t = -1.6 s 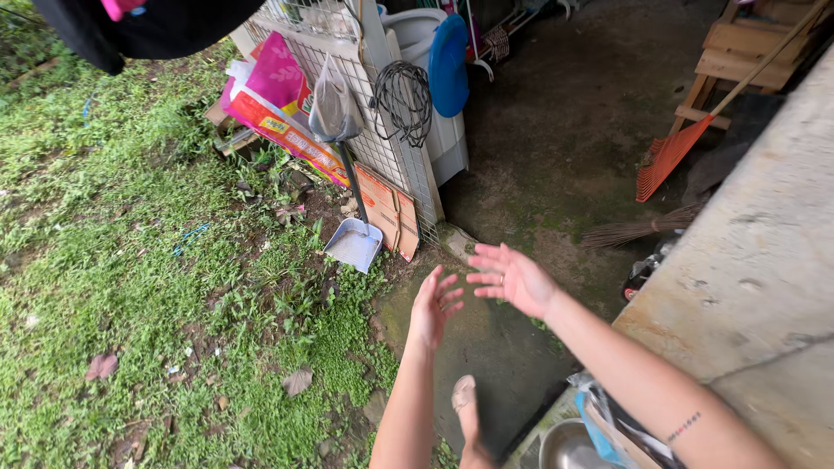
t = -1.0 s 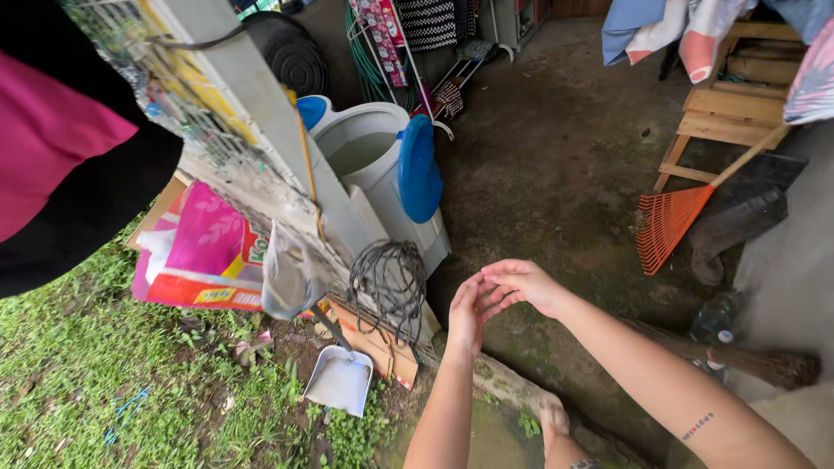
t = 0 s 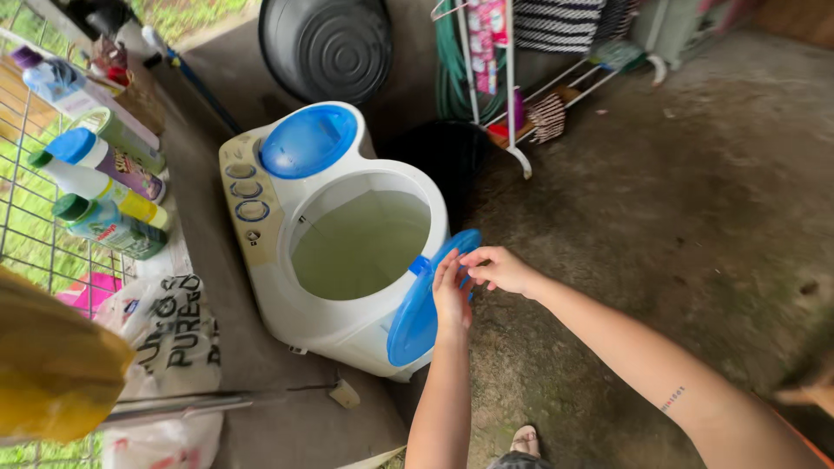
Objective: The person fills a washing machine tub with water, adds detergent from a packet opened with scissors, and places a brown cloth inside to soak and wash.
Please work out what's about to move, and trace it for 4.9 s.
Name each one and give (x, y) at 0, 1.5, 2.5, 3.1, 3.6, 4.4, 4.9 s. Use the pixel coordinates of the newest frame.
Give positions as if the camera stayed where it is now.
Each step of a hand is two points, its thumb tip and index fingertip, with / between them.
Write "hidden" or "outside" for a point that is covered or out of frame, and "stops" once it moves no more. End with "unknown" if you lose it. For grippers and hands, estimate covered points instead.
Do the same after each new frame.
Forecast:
left hand: (452, 264)/(456, 253) (340, 193)/(332, 193) (328, 215)/(321, 218) (332, 205)/(324, 208) (321, 140)/(314, 140) (284, 119)/(260, 121) (284, 120)/(262, 122)
right hand: (470, 271)/(463, 264) (319, 163)/(306, 165) (252, 187)/(249, 192) (273, 187)/(247, 184) (311, 111)/(293, 104) (216, 118)/(207, 105) (196, 109)/(183, 101)

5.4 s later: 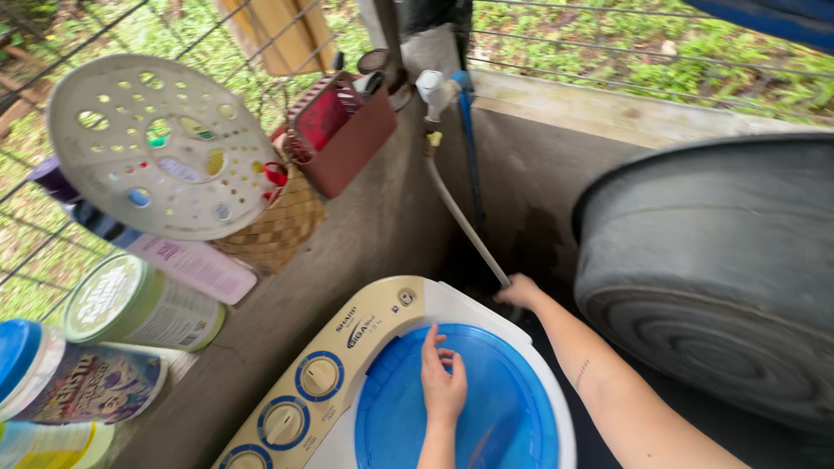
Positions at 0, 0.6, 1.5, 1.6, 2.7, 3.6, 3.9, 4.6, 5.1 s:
gray corrugated hose: (476, 241) (532, 293) (595, 320) (581, 289) (660, 276) (817, 94) (759, 115) (555, 292) (555, 292)
left hand: (457, 357)/(434, 326) (568, 403)/(563, 366) (651, 343)/(663, 350) (654, 334)/(672, 343) (737, 335)/(729, 326) (765, 204)/(753, 144) (742, 237)/(731, 179) (560, 344)/(559, 317) outside
right hand: (494, 300)/(501, 293) (590, 346)/(596, 309) (623, 450)/(610, 402) (615, 436)/(611, 397) (755, 337)/(714, 290) outside outside (595, 288)/(571, 254) (368, 440)/(349, 427)

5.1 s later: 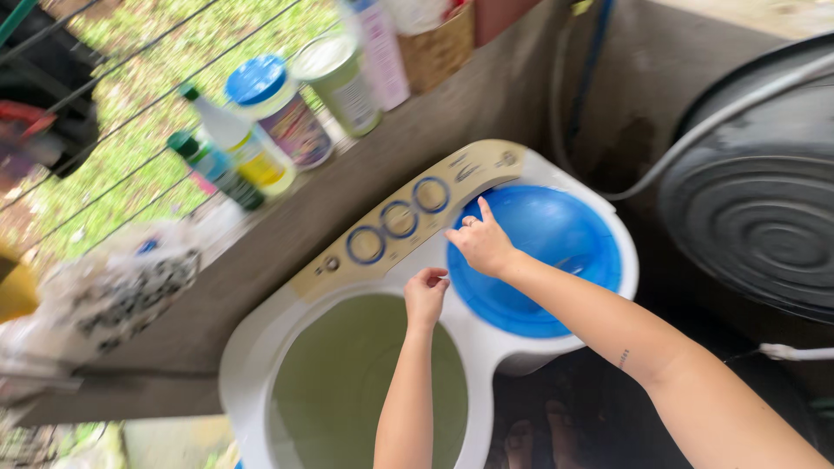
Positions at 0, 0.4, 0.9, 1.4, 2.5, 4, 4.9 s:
left hand: (444, 280)/(443, 270) (341, 335)/(352, 345) (338, 365)/(346, 365) (372, 353)/(379, 352) outside (463, 416)/(467, 410) outside/(515, 468)
right hand: (467, 243)/(452, 233) (409, 263)/(407, 262) (389, 295)/(368, 283) (415, 301)/(401, 283) (631, 434)/(605, 392) (596, 408)/(608, 395) (613, 430)/(606, 399)

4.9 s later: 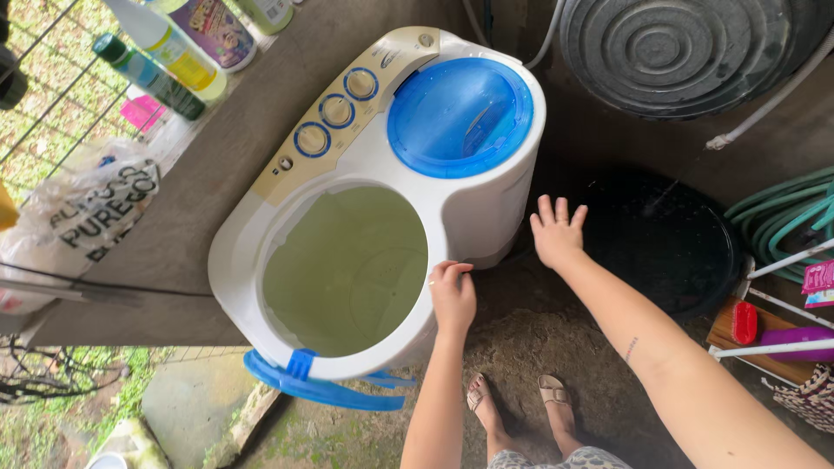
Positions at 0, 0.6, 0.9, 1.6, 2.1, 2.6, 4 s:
left hand: (466, 275)/(467, 269) (488, 287)/(490, 282) (493, 275)/(477, 248) (437, 228)/(456, 206) (335, 239)/(345, 242) (269, 260)/(261, 253) (78, 450)/(59, 446)
right hand: (544, 232)/(534, 209) (534, 237)/(514, 220) (503, 190)/(470, 221) (487, 251)/(466, 225) (375, 199)/(367, 190) (298, 220)/(277, 211) (71, 393)/(64, 353)

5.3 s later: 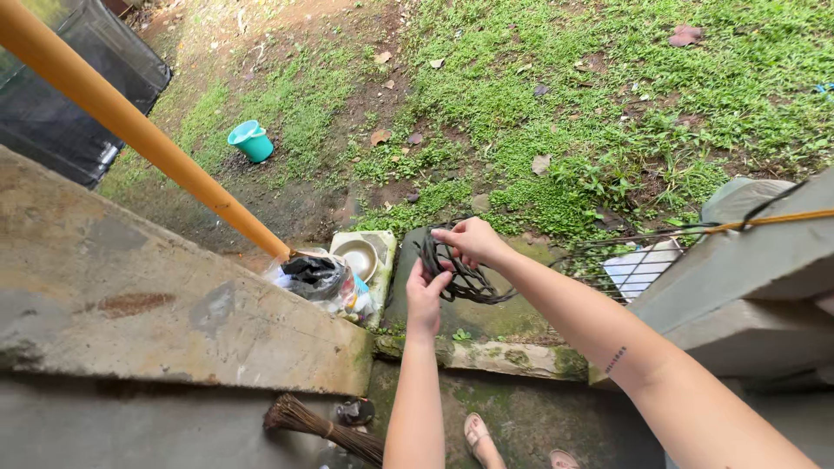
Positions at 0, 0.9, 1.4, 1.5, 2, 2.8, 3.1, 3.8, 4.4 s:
black power cord with plug: (459, 267) (332, 163) (300, 193) (298, 202) (258, 211) (204, 188) (164, 183) (168, 139) (176, 124)
left hand: (447, 273)/(441, 259) (401, 244)/(373, 223) (348, 261)/(350, 260) (328, 259)/(314, 256) (274, 228)/(280, 229) (217, 206)/(197, 210) (178, 204)/(162, 201) (167, 190)/(165, 193) (184, 176)/(189, 195)
right hand: (438, 237)/(451, 250) (341, 177)/(336, 183) (287, 195)/(287, 202) (290, 206)/(292, 215) (269, 216)/(279, 215) (277, 145)/(274, 146) (228, 145)/(210, 143) (185, 151)/(185, 150) (186, 99)/(184, 101)

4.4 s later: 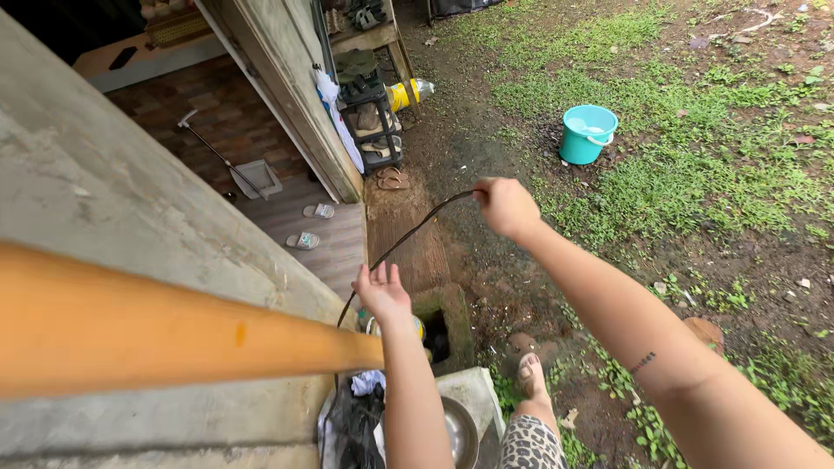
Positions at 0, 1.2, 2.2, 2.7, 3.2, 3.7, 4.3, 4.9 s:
black power cord with plug: (414, 228) (368, 51) (221, 48) (193, 65) (162, 52) (171, 10) (193, 13) (207, 19)
left hand: (363, 268)/(358, 271) (358, 66)/(345, 63) (190, 44)/(176, 40) (174, 93)/(162, 95) (187, 98)/(177, 97) (172, 50)/(164, 40) (171, 10)/(175, 9) outside
right hand: (478, 197)/(476, 192) (428, 45)/(431, 45) (242, 81)/(238, 79) (196, 78)/(193, 76) (158, 51)/(161, 50) (172, 10)/(175, 9) (187, 10)/(191, 11) (215, 2)/(217, 6)

